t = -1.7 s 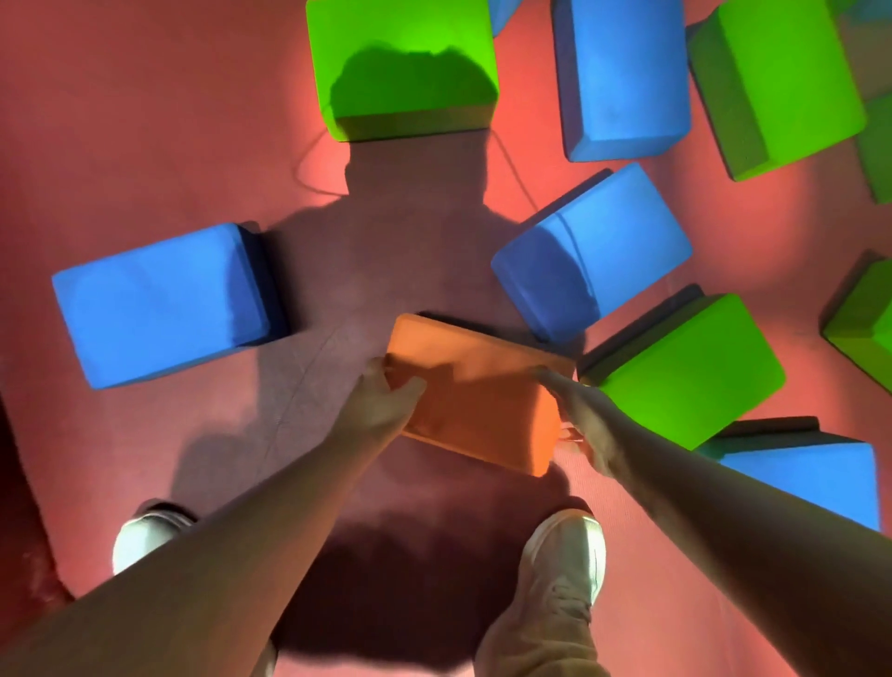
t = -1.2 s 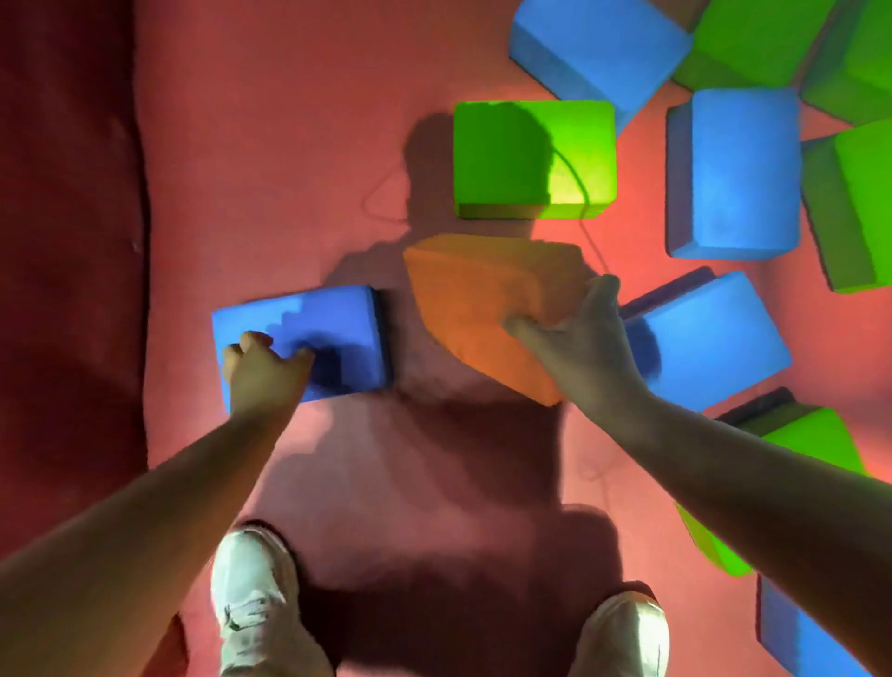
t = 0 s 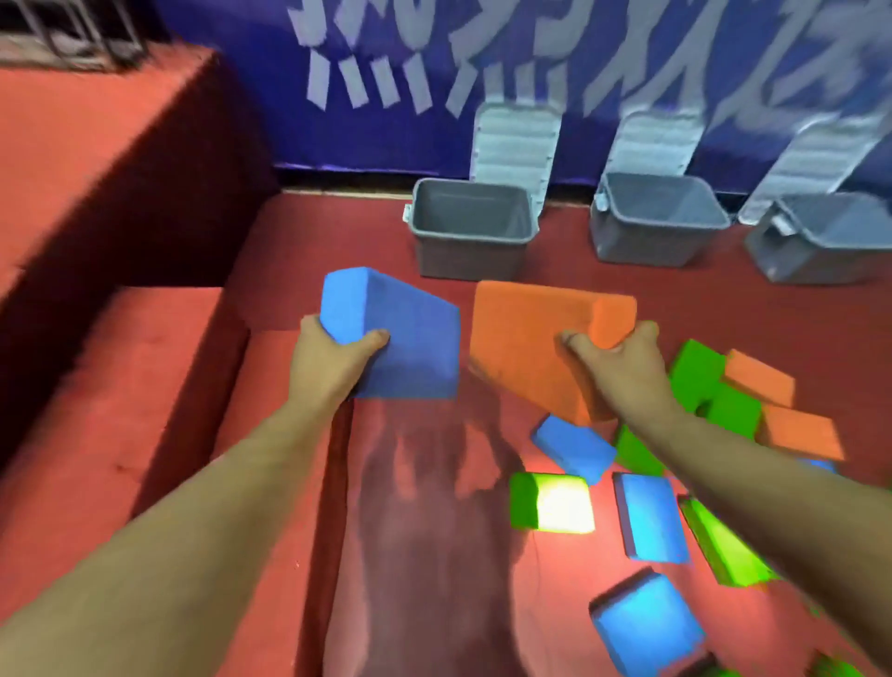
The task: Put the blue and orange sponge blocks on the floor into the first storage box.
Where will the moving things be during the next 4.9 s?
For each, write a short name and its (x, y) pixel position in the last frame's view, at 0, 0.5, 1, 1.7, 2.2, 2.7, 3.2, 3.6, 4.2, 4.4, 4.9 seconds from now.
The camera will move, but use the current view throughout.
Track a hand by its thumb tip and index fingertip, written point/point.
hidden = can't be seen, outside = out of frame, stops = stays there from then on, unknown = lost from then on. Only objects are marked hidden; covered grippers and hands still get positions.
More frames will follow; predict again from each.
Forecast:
orange sponge block: (546, 346) outside outside outside outside (473, 71) (478, 142) (466, 187) (456, 197) stops
blue sponge block: (393, 335) outside outside outside outside (420, 17) (443, 101) (441, 147) (438, 161) (441, 148) (441, 148)
left hand: (385, 328)/(338, 325) outside outside outside outside (418, 59)/(398, 69) (444, 142)/(426, 144) (443, 184)/(423, 185) (435, 203)/(432, 191) (432, 189)/(426, 183) outside
right hand: (563, 330)/(614, 336) outside outside outside outside (485, 70)/(500, 72) (479, 140)/(490, 146) (468, 183)/(483, 185) (457, 195)/(470, 199) (462, 179)/(472, 183) (518, 13)/(532, 21)

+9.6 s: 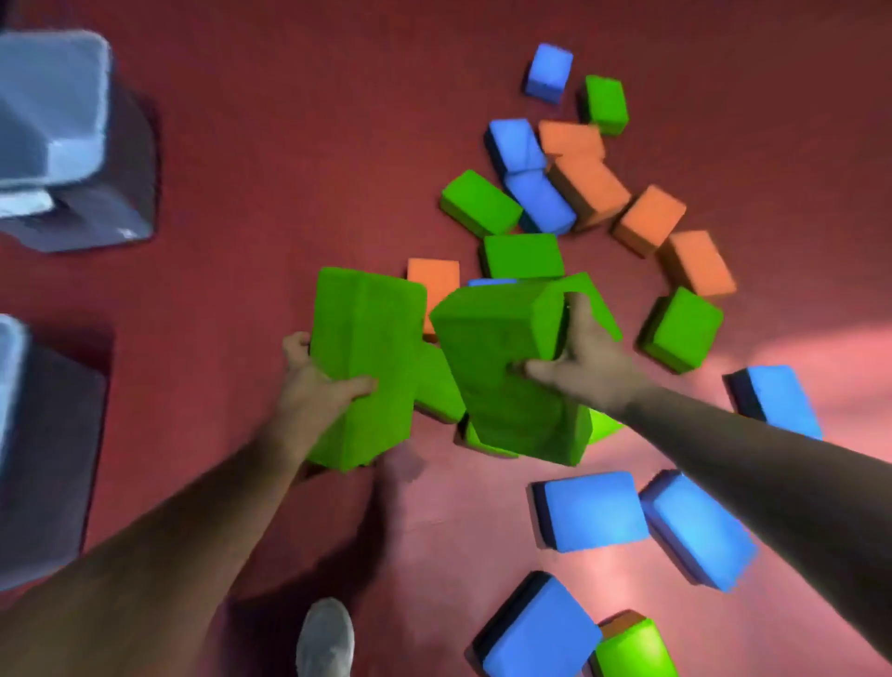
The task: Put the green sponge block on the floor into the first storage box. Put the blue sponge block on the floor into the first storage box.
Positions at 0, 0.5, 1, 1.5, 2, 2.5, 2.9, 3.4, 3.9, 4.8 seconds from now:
green sponge block: (365, 366) outside hidden outside outside outside stops
green sponge block: (513, 370) (108, 403) outside outside outside stops
blue sponge block: (541, 631) (541, 631) (541, 631) (541, 631) (541, 631) (541, 631) (541, 631) (542, 645) (530, 585) (558, 529)
blue sponge block: (590, 511) (590, 511) (590, 511) (590, 511) (590, 511) (590, 511) (590, 511) (590, 511) (590, 511) (622, 496)
right hand: (517, 368)/(549, 310) outside/(75, 97) unknown

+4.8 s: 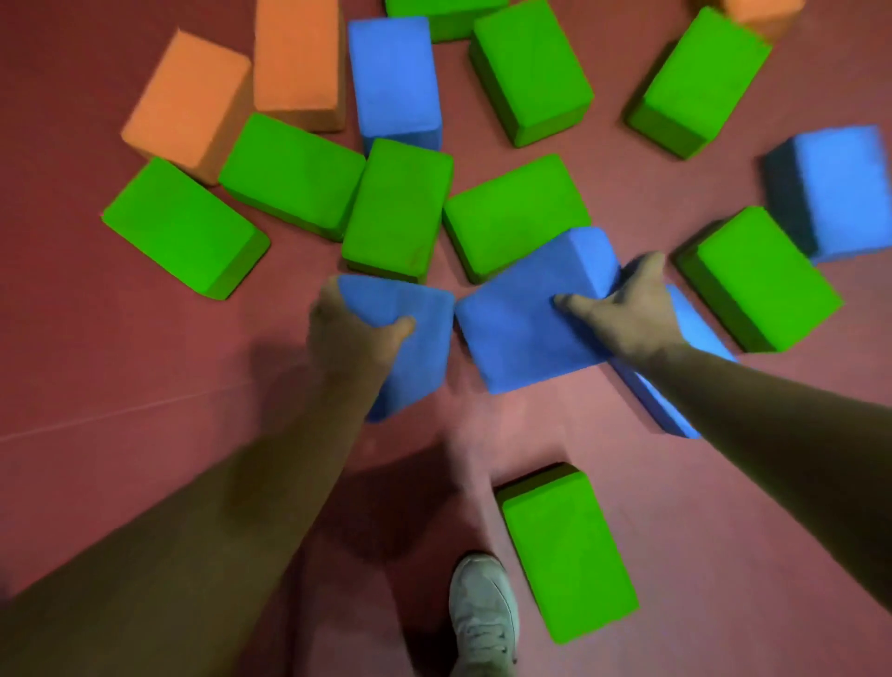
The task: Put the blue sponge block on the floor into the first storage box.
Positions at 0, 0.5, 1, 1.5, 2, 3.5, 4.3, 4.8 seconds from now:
blue sponge block: (399, 343) hidden hidden hidden hidden outside outside outside
blue sponge block: (537, 310) hidden hidden hidden hidden outside outside outside

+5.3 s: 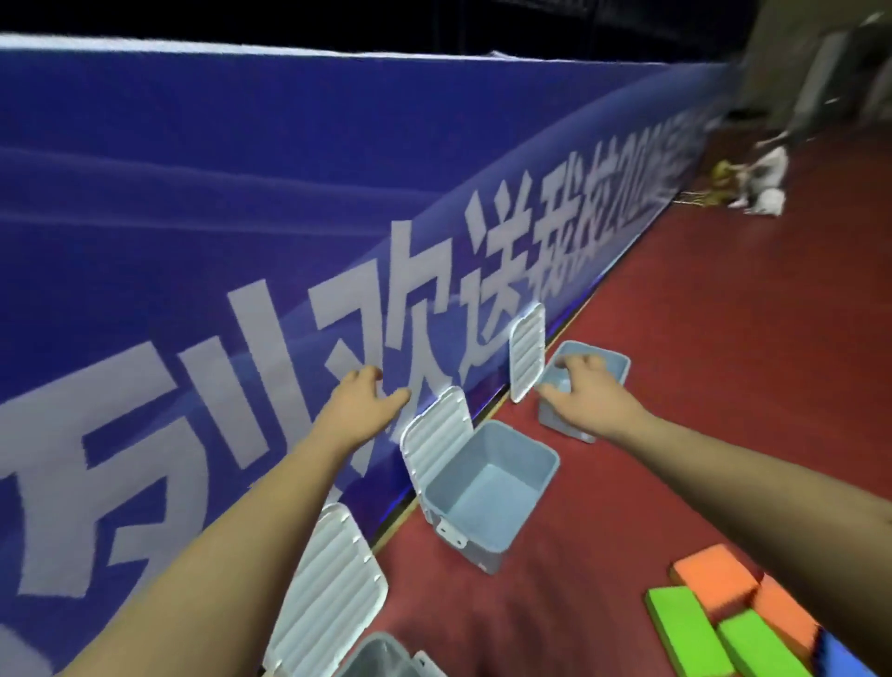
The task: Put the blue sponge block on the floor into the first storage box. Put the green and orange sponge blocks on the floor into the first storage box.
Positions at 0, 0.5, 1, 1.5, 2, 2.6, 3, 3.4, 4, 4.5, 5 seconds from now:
green sponge block: (687, 632) (687, 632) (687, 632) (687, 632) (687, 632) (671, 597) (654, 537) (657, 524) (718, 335) (732, 261) (614, 349)
orange sponge block: (715, 579) (715, 579) (715, 579) (715, 579) (715, 579) (715, 579) (713, 573) (709, 550) (791, 376) (818, 291) (703, 341)
left hand: (408, 386)/(381, 372) (738, 373)/(704, 363) (771, 399)/(744, 391) (720, 449)/(706, 449) (669, 568)/(660, 566) (669, 566)/(648, 570) (655, 528)/(635, 515) (658, 522)/(641, 507) (716, 342)/(697, 325) (725, 265)/(688, 256) (601, 349)/(562, 354)
right hand: (536, 385)/(558, 367) (871, 409)/(888, 412) (875, 419)/outside (769, 468)/(784, 478) (711, 593)/(720, 600) (696, 594)/(692, 588) (695, 567)/(703, 590) (702, 555)/(729, 569) (798, 379)/(834, 374) (835, 295)/(865, 281) (704, 345)/(714, 319)

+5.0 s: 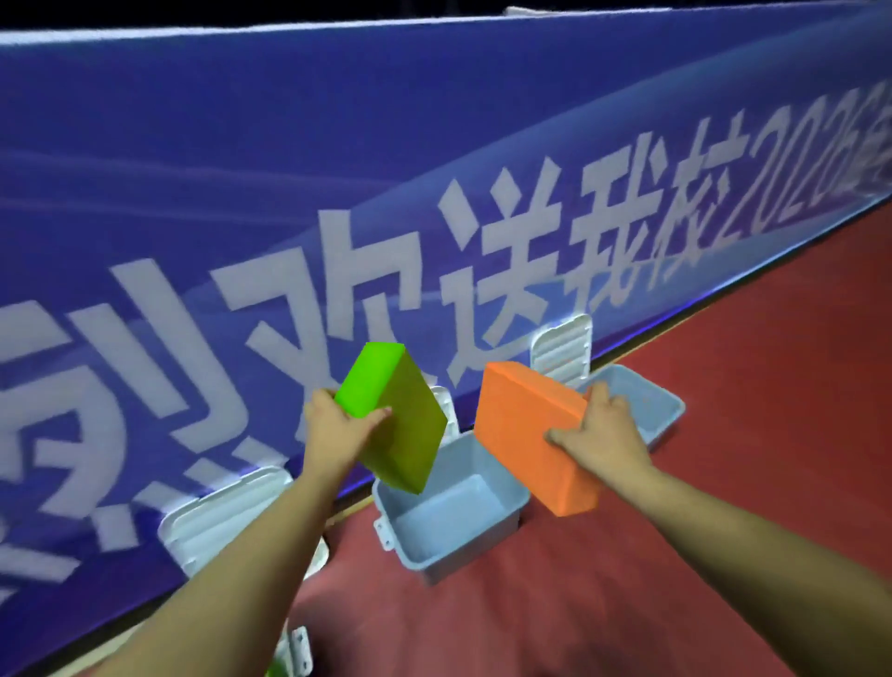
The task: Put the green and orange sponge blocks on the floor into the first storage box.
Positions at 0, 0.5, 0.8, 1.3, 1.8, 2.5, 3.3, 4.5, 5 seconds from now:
green sponge block: (394, 415) (56, 590) (42, 639) (158, 632) (200, 650) (191, 638) hidden hidden hidden
orange sponge block: (537, 436) (208, 522) (133, 579) (192, 618) (217, 639) (215, 630) hidden hidden hidden
left hand: (390, 409)/(344, 403) (46, 582)/outside (34, 631)/outside (155, 635)/(139, 655) (210, 663)/(182, 668) (192, 599)/(183, 604) (551, 426)/(540, 422) outside outside
right hand: (544, 440)/(583, 407) (232, 510)/(264, 466) (150, 567)/(187, 529) (199, 608)/(227, 584) (215, 672)/(232, 638) (246, 585)/(272, 567) (692, 509)/(736, 497) outside outside

